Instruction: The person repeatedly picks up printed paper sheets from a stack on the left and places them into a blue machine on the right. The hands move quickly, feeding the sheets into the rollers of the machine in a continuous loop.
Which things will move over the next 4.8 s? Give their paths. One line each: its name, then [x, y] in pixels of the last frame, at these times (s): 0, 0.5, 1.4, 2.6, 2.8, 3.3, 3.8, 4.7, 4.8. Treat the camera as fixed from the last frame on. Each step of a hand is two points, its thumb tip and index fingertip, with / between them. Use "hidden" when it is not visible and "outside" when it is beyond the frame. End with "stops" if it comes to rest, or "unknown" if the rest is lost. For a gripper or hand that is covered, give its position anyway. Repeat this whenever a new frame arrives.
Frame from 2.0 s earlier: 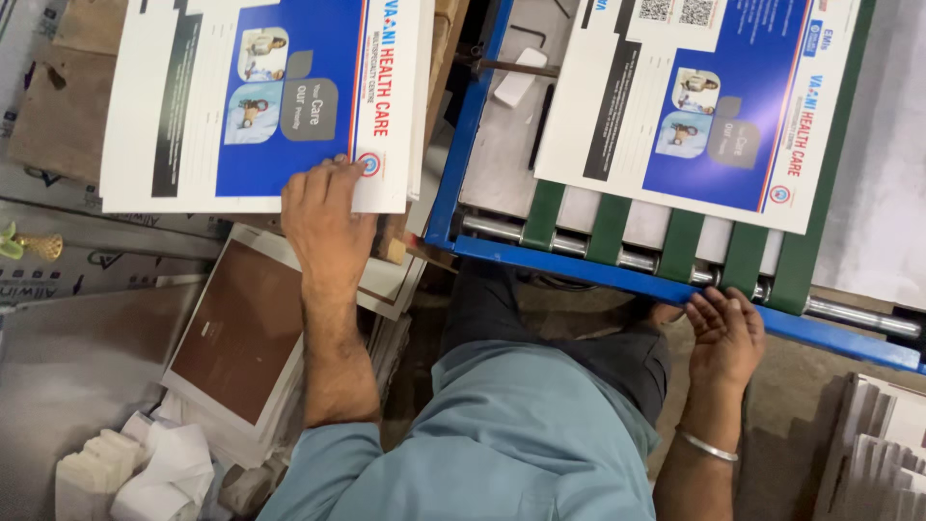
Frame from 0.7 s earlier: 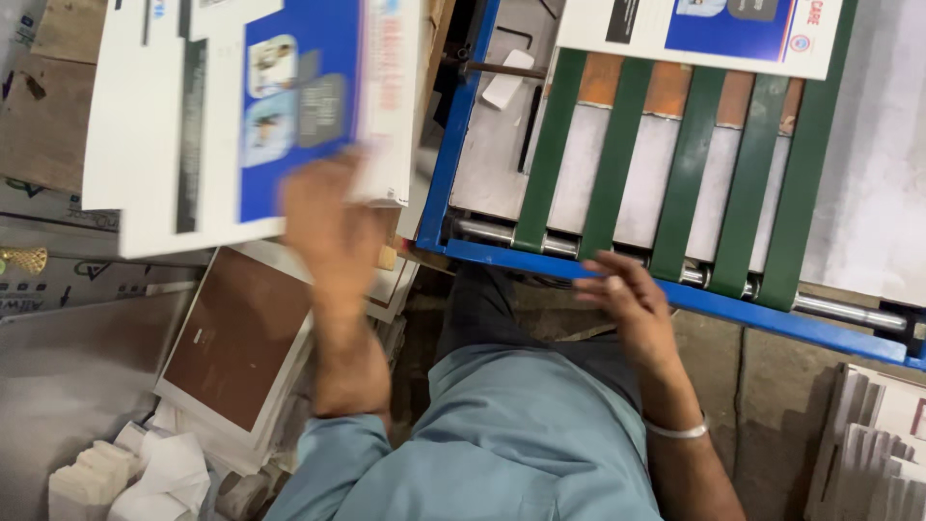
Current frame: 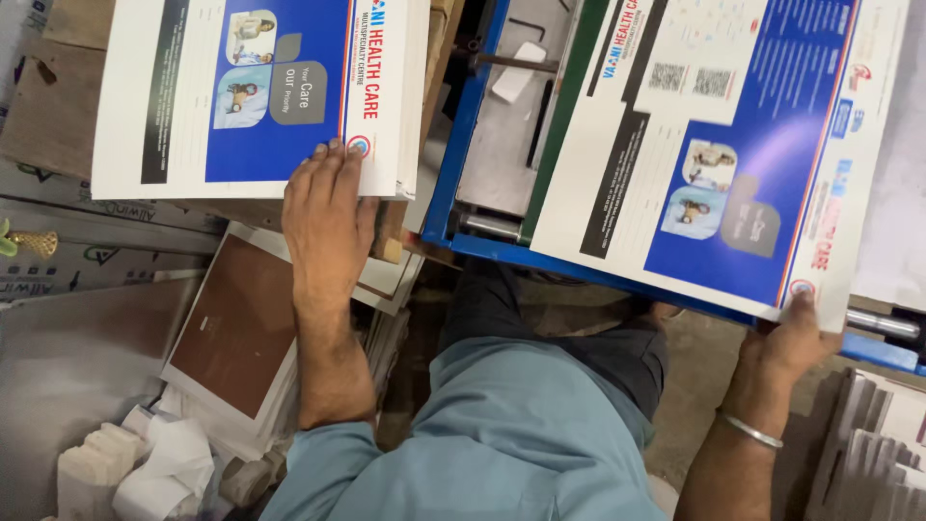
blue and white printed sheet: [723, 130] [704, 110] [723, 85] hidden hidden hidden hidden hidden hidden
blue and white printed sheet: [258, 87] [266, 87] [251, 92] [676, 154] [681, 163] [699, 121] [745, 93] stops
blue and white printed sheet: hidden hidden [392, 135] [266, 111] [274, 99] [270, 100] [268, 96] [529, 136] [586, 144]
left hand: [372, 194]/[354, 146] [372, 188]/[367, 164] [328, 168]/[325, 135] [381, 184]/[376, 151] [388, 192]/[373, 149] [383, 189]/[369, 156] [360, 187]/[342, 147] [487, 268]/[469, 195] [440, 222]/[400, 154]
right hand: [799, 284]/[817, 267] [783, 228]/[796, 215] [660, 250]/[648, 234] [774, 315]/[802, 297] [753, 332]/[773, 314] [768, 244]/[780, 232] [733, 268]/[721, 261] [680, 238]/[686, 214] [726, 246]/[739, 222]

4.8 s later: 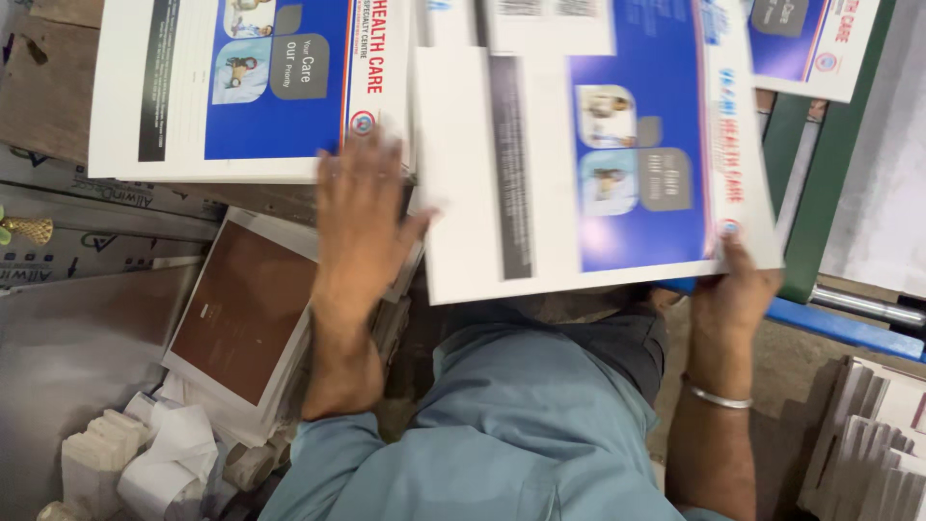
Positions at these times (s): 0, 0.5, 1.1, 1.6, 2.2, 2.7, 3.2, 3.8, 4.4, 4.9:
blue and white printed sheet: [586, 130] [698, 144] [699, 133] [708, 103] [705, 81] [705, 81] hidden hidden hidden hidden
blue and white printed sheet: [253, 80] [273, 81] [270, 82] [264, 90] [300, 103] [533, 130] [731, 139] [688, 157] [705, 114] [698, 91]
blue and white printed sheet: hidden hidden hidden hidden hidden [227, 88] [262, 94] [267, 87] [263, 97] [240, 107]
left hand: [438, 211]/[396, 141] [379, 172]/[364, 140] [379, 170]/[365, 141] [375, 173]/[363, 143] [395, 193]/[394, 140] [472, 256]/[456, 196] [374, 175]/[367, 136] [374, 174]/[367, 139] [378, 175]/[365, 145] [332, 177]/[337, 122]
right hand: [728, 232]/[741, 208] [772, 310]/[787, 290] [783, 275]/[800, 258] [772, 244]/[760, 236] [641, 249]/[627, 227] [691, 226]/[705, 196] [800, 290]/[820, 270] [770, 310]/[785, 293] [760, 242]/[752, 233] [674, 246]/[662, 230]

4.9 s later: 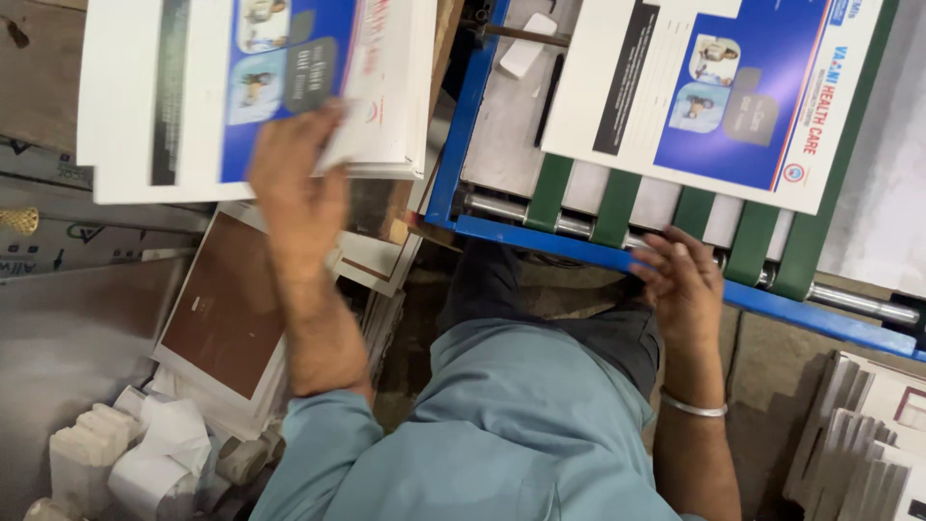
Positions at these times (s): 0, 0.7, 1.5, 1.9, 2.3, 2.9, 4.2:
blue and white printed sheet: [243, 90] [673, 110] [693, 180] [711, 141] [712, 105] [727, 65] hidden
blue and white printed sheet: hidden [253, 96] [274, 75] [278, 61] [275, 41] [260, 35] [709, 144]
left hand: [336, 166]/[344, 109] [426, 167]/[382, 98] [391, 155]/[377, 109] [381, 155]/[376, 125] [380, 156]/[372, 127] [340, 178]/[356, 125] [384, 167]/[376, 129]
right hand: [680, 247]/[667, 230] [781, 238]/[803, 215] [754, 340]/[772, 325] [773, 289]/[787, 274] [775, 248]/[774, 235] [706, 252]/[698, 239] [772, 304]/[791, 288]

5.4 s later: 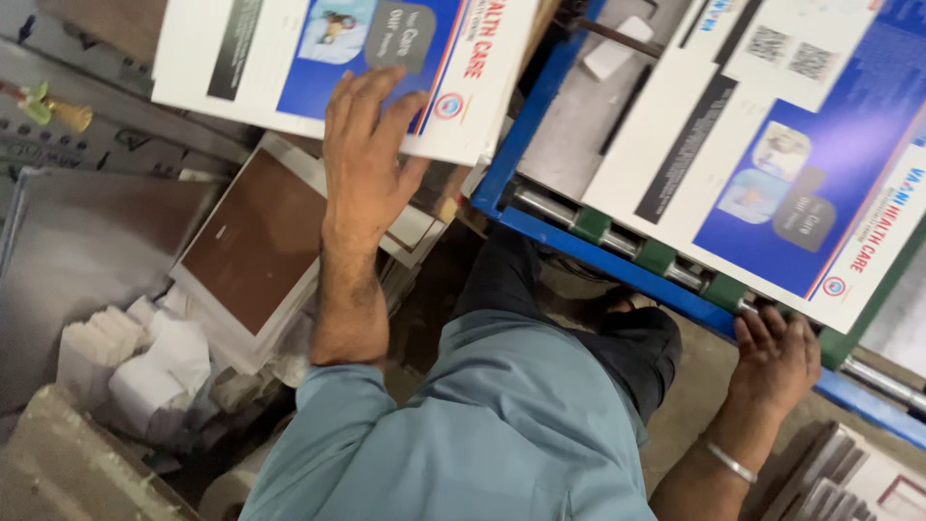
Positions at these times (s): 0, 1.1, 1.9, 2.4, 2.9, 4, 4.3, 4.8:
blue and white printed sheet: [340, 65] [739, 151] [778, 210] [800, 177] [825, 158] outside stops
blue and white printed sheet: hidden [335, 62] [356, 32] [356, 20] [358, 6] outside [493, 26] [761, 167]
left hand: [430, 139]/[419, 100] [472, 152]/[452, 78] [445, 136]/[442, 92] [450, 128]/[440, 102] [451, 130]/[437, 100] [405, 151]/[435, 91] [522, 207]/[565, 147] [512, 196]/[496, 124]
right hand: [803, 324]/[795, 312] [837, 291]/[854, 275] [760, 380]/[781, 368] [799, 324]/[815, 312] [788, 309]/[783, 298] [686, 330]/[674, 316] [635, 277]/[625, 243] [834, 301]/[854, 289]

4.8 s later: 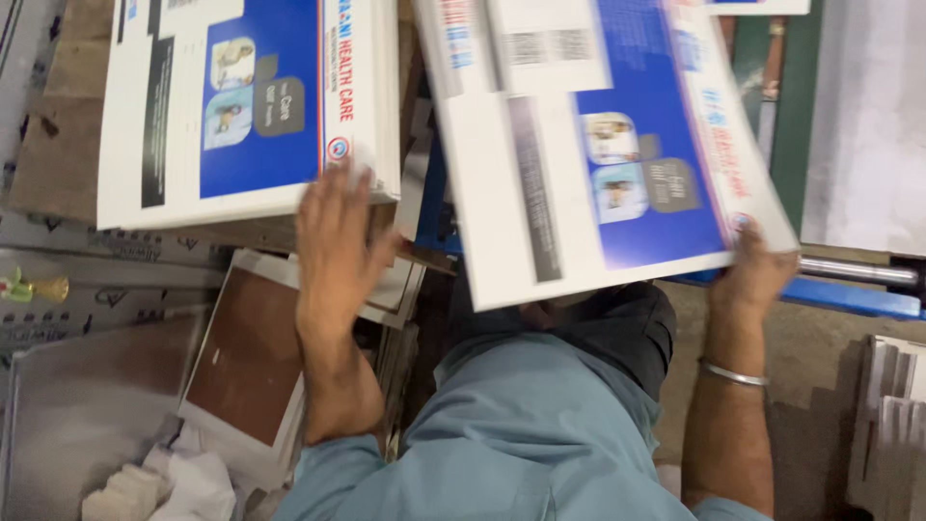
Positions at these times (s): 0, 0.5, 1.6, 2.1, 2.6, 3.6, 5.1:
blue and white printed sheet: [600, 130] [622, 131] [645, 48] [645, 48] [645, 48] hidden hidden
blue and white printed sheet: [246, 98] [218, 124] [216, 109] [260, 118] [576, 111] [648, 103] [707, 3]
blue and white printed sheet: hidden hidden hidden [79, 130] [79, 130] [213, 110] [389, 133]
left hand: [404, 228]/[364, 174] [338, 198]/[321, 174] [293, 208]/[278, 173] [365, 223]/[346, 176] [381, 220]/[340, 165] [336, 196]/[320, 172] [448, 240]/[412, 179]
right hand: [747, 218]/[763, 202] [749, 270]/[758, 254] [678, 257]/[670, 245] [545, 254]/[531, 228] [704, 202]/[727, 174] [734, 226]/[747, 205] [648, 191]/[662, 161]

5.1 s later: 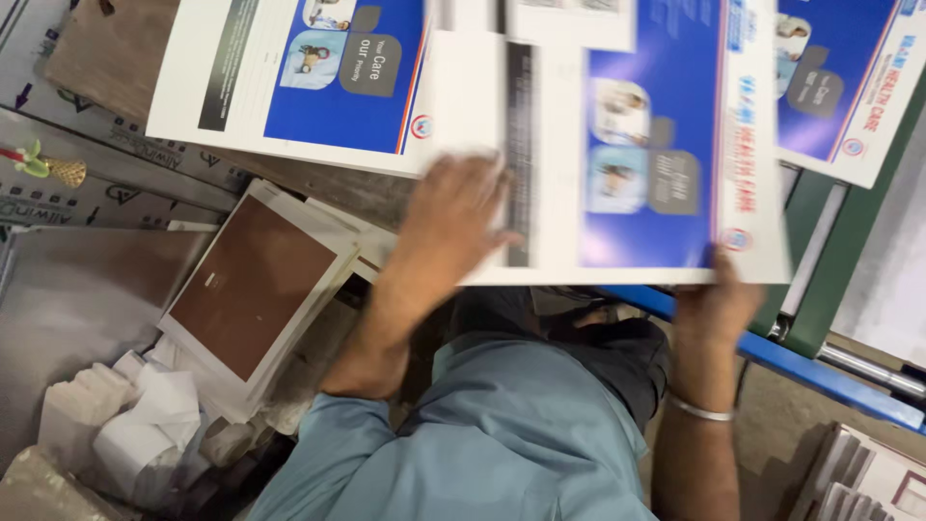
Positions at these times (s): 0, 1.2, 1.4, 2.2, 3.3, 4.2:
blue and white printed sheet: [608, 123] [778, 145] [785, 128] [894, 68] [894, 68] hidden
blue and white printed sheet: [297, 72] [349, 54] [350, 49] [331, 39] [696, 138] [735, 175]
blue and white printed sheet: hidden hidden hidden [448, 130] [448, 130] [346, 63]
left hand: [522, 237]/[506, 167] [422, 165]/[427, 133] [427, 165]/[428, 134] [382, 162]/[394, 115] [448, 187]/[440, 132] [432, 173]/[434, 141]
right hand: [718, 243]/[737, 217] [771, 328]/[785, 315] [782, 299]/[794, 285] [742, 302]/[732, 292] [806, 275]/[834, 257] [794, 328]/[808, 314]

